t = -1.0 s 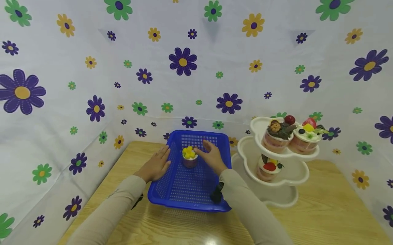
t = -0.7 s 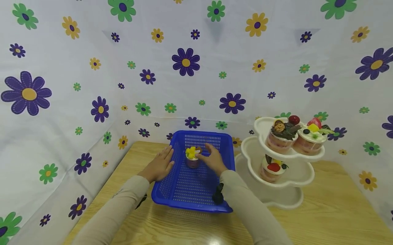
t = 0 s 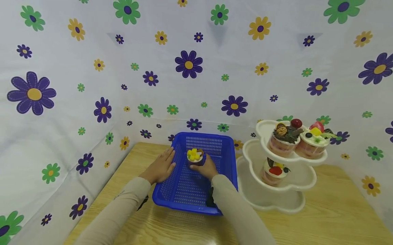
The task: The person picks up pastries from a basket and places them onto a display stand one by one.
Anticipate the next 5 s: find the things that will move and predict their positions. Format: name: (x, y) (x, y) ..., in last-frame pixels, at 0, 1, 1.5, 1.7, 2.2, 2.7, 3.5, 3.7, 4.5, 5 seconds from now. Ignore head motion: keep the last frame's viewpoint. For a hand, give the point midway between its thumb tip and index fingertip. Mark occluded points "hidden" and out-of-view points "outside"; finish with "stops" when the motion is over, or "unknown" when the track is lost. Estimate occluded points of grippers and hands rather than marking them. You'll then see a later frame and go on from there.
dessert cup with yellow fruit topping: (195, 158) (195, 158) (194, 158) (196, 157) (196, 148) (210, 162) (275, 192) (293, 194) (308, 177) (306, 173)
right hand: (201, 159) (198, 157) (198, 157) (198, 155) (198, 146) (214, 159) (278, 187) (297, 190) (312, 174) (309, 167)

